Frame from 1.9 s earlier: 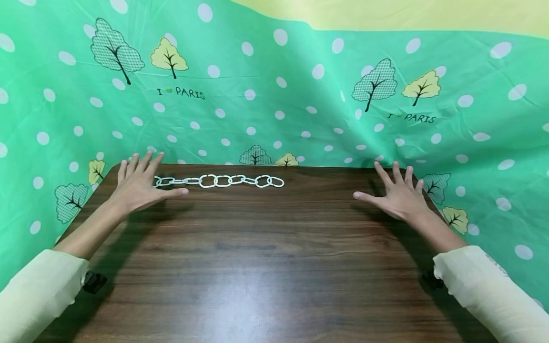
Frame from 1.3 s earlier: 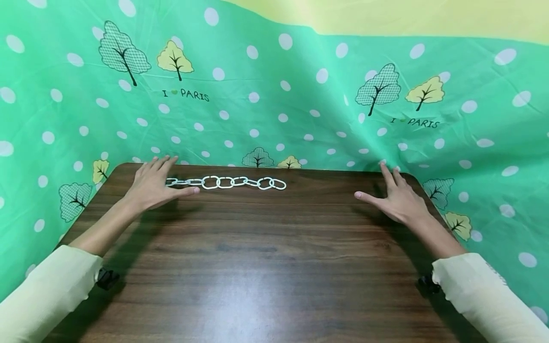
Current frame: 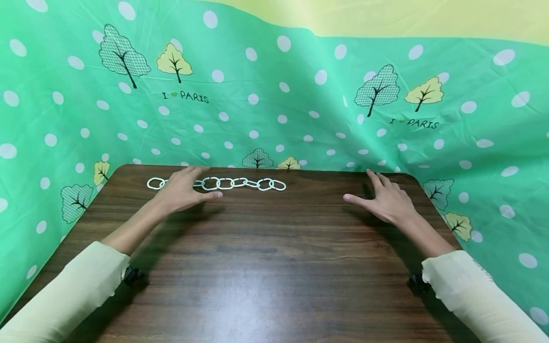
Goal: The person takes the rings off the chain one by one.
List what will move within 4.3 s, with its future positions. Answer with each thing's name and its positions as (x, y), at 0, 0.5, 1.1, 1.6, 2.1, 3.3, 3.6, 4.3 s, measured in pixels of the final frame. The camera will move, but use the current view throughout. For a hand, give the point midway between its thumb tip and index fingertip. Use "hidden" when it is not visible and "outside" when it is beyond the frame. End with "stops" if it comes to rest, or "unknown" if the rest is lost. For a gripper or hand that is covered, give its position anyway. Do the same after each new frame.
left hand: (222, 180) (230, 184) (243, 184) (253, 185) (260, 187) (273, 192) (275, 189) (279, 189)
right hand: (369, 182) (361, 184) (348, 186) (338, 186) (334, 186) (316, 191) (313, 192) (298, 193)

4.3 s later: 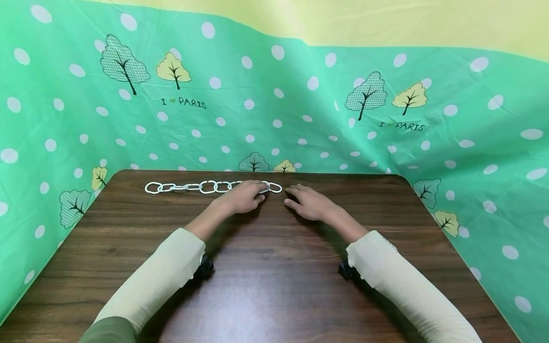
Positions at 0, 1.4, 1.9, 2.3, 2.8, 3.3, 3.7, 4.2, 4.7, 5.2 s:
left hand: (275, 191) (276, 197) (276, 199) (275, 198) (276, 198) (278, 189) (280, 184) (280, 181) (279, 180) (273, 189)
right hand: (294, 194) (287, 200) (287, 200) (286, 199) (286, 199) (286, 189) (287, 185) stops

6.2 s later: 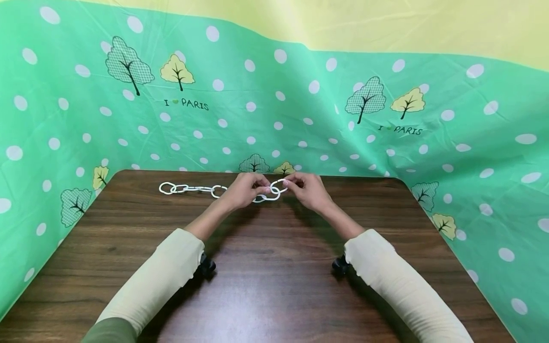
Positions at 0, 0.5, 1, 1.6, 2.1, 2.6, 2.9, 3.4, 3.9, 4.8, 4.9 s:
white plastic ring: (279, 186) (278, 185) (279, 186) (290, 189) (302, 197) (313, 200) (321, 199) (330, 200) (341, 201) (360, 200) (362, 200)
right hand: (292, 183) (292, 183) (292, 185) (302, 186) (315, 193) (326, 197) (334, 198) (345, 199) (357, 199) (379, 204) (381, 205)

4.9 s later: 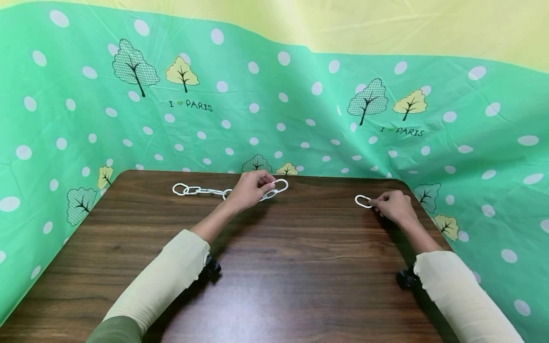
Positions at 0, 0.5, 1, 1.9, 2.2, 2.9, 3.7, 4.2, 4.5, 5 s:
white plastic ring: (364, 201) (374, 201) (386, 200) (395, 200) stops
right hand: (383, 205) (394, 206) (408, 206) (417, 209) (414, 204) (390, 200) (369, 197) (356, 197) (349, 197) (336, 197)

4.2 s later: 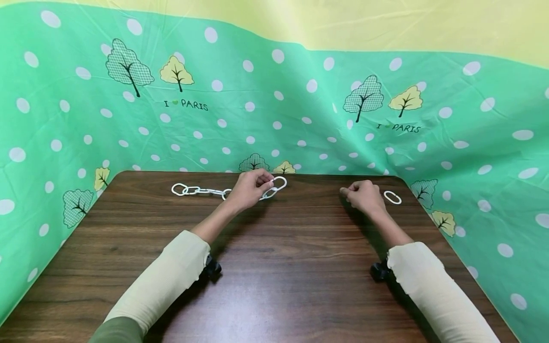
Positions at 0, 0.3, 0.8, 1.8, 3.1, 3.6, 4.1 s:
right hand: (353, 194) (346, 195) (333, 195) (311, 193) (293, 186) stops

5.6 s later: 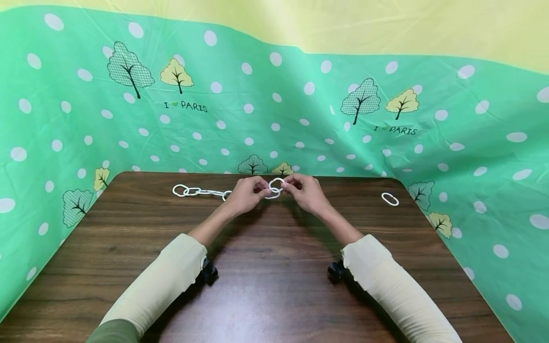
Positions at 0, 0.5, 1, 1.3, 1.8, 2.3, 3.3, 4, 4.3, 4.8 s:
white plastic ring: (276, 186) (275, 186) (274, 186) (274, 185) (278, 184) (279, 185) (304, 189) (319, 194) (324, 194) (334, 198)
right hand: (290, 185) (288, 185) (288, 186) (288, 185) (291, 184) (292, 183) (320, 187) (333, 193) (339, 193) (349, 197)

